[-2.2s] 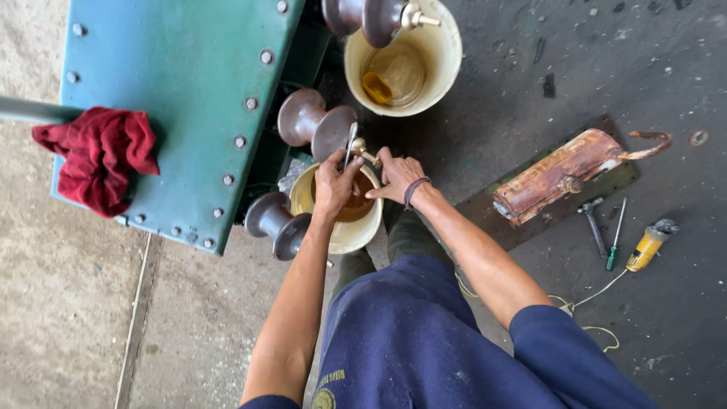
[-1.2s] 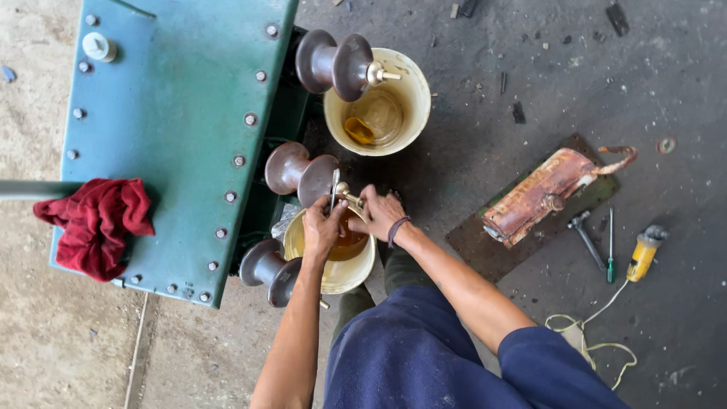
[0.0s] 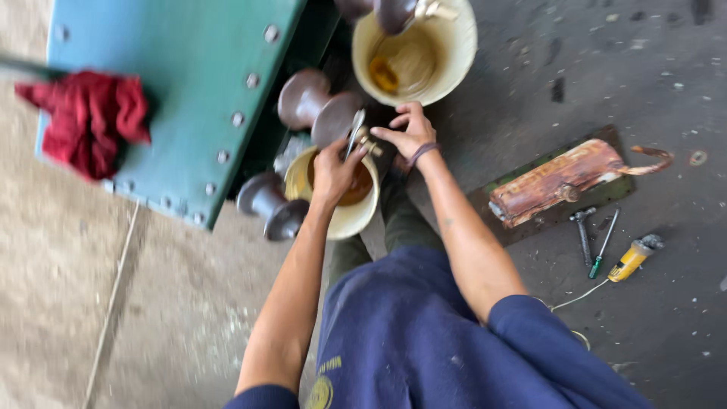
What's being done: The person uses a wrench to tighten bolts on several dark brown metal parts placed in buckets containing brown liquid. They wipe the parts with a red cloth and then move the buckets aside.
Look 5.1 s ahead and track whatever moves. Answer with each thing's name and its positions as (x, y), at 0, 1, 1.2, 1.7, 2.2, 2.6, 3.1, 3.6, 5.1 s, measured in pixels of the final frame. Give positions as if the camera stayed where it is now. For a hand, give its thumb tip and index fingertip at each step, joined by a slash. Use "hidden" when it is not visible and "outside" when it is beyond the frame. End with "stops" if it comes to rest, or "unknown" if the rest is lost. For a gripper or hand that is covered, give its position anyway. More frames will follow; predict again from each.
steel open-end wrench: (351, 141) (350, 134) (350, 132) (351, 134) (370, 171) (394, 171) (369, 142) (363, 153) (358, 176)
brass terminal nut: (373, 148) (371, 137) (370, 136) (369, 133) (364, 135) stops
brass terminal nut: (433, 8) (433, 8) (433, 8) (433, 8) (433, 8) (433, 8) (459, 8) (455, 5) (440, 5)
left hand: (365, 146)/(358, 138) (366, 133)/(362, 132) (366, 133)/(362, 133) (368, 135)/(364, 136) (378, 167)/(387, 176) (401, 173)/(408, 181) (384, 140)/(389, 146) (376, 151)/(382, 157) (371, 171)/(375, 170)
right hand: (368, 128)/(392, 102) (370, 113)/(394, 92) (364, 123)/(385, 94) (366, 115)/(387, 90) (376, 187)/(379, 166) (406, 180)/(411, 167) (443, 33)/(458, 16) (440, 38)/(452, 20) (429, 65)/(455, 17)

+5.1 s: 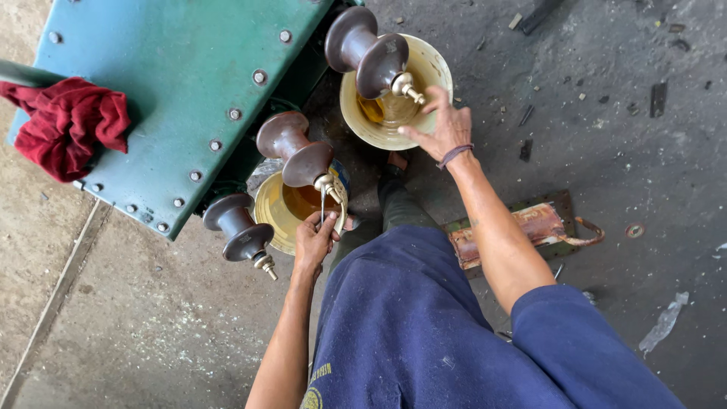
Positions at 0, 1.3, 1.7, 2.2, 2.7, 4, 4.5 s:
steel open-end wrench: (323, 216) (319, 224) (319, 225) (326, 201) (325, 238) (316, 279) (306, 286)
left hand: (335, 214)/(340, 212) (331, 221)/(335, 223) (330, 222)/(336, 224) (329, 201)/(346, 196) (295, 246)/(307, 229) (289, 245)/(290, 233) (279, 255)/(293, 232)
right hand: (401, 130)/(431, 92) (410, 83)/(440, 53) (412, 85)/(439, 57) (441, 121)/(449, 131) (357, 235)/(358, 234) (305, 257)/(323, 263) (313, 257)/(314, 266)

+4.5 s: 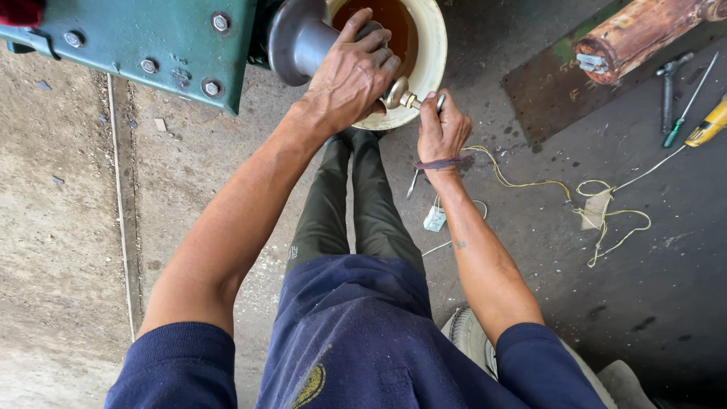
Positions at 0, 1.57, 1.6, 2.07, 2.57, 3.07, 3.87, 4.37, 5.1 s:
steel open-end wrench: (427, 145) (404, 148) (396, 153) (426, 102) (427, 55) (412, 51) (404, 130) (418, 110) (375, 145)
left hand: (375, 110)/(392, 59) (389, 89)/(383, 75) (390, 88)/(383, 75) (379, 82)/(384, 61) (377, 101)/(386, 64) (367, 102)/(380, 61) (378, 92)/(386, 60) (368, 94)/(381, 58) (377, 102)/(384, 62)
right hand: (431, 93)/(429, 114) (380, 171)/(387, 170) (360, 191)/(373, 187) (444, 83)/(436, 85) (439, 11)/outside (392, 32)/(413, 42) (391, 143)/(396, 142) (424, 100)/(411, 102) (333, 190)/(345, 192)

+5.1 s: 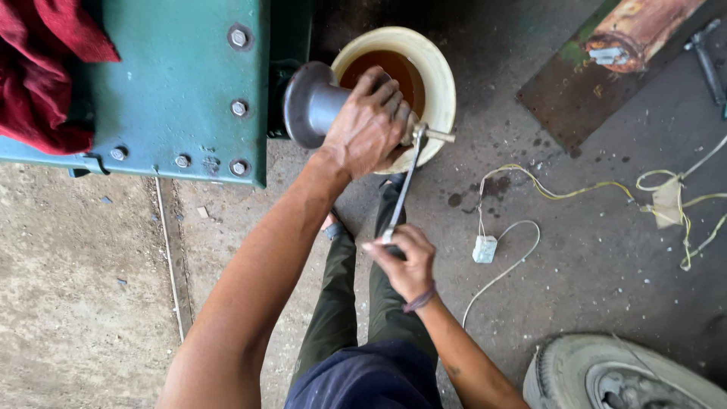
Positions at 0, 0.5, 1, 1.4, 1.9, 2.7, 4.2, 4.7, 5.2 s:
steel open-end wrench: (406, 185) (426, 168) (441, 104) (397, 162) (437, 71) (465, 166) (489, 120) (441, 73) (443, 87)
brass terminal nut: (420, 132) (424, 132) (418, 130) (419, 131) (416, 137) (412, 138) (412, 138) (412, 146) (412, 150)
left hand: (399, 144)/(397, 105) (401, 149)/(397, 101) (398, 145)/(394, 99) (402, 135)/(397, 96) (397, 152)/(396, 101) (395, 157)/(392, 104) stops
right hand: (372, 239)/(385, 239) (419, 187)/(417, 197) (460, 65)/(452, 67) (361, 199)/(360, 210) (403, 111)/(448, 96) (433, 166)/(448, 177) (449, 116)/(471, 138) (414, 112)/(449, 105) (407, 118)/(446, 120)

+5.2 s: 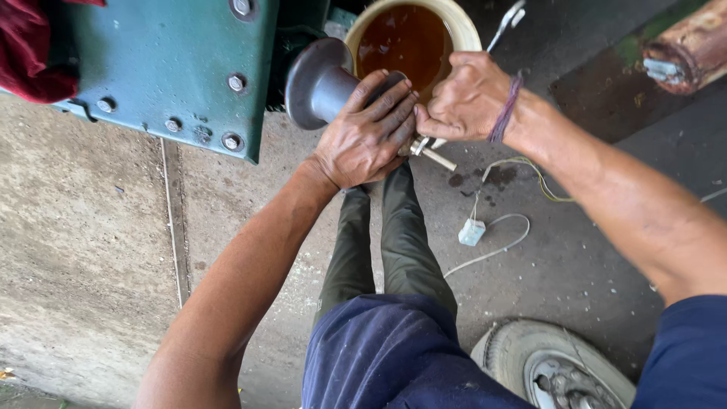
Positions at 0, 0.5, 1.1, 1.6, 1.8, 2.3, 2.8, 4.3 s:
steel open-end wrench: (468, 84) (450, 163) (466, 85) (472, 105) (456, 120) (467, 83) (477, 100) outside
left hand: (399, 154)/(415, 109) (397, 156)/(414, 104) (392, 163)/(415, 112) (394, 155)/(406, 117) (396, 159)/(415, 114) (393, 163)/(416, 109) (404, 153)/(417, 115) outside
right hand: (422, 110)/(463, 121) (436, 143)/(422, 143) (421, 113)/(461, 125) (420, 122)/(449, 140) (434, 117)/(452, 133) (426, 110)/(467, 115) (438, 112)/(469, 128) outside

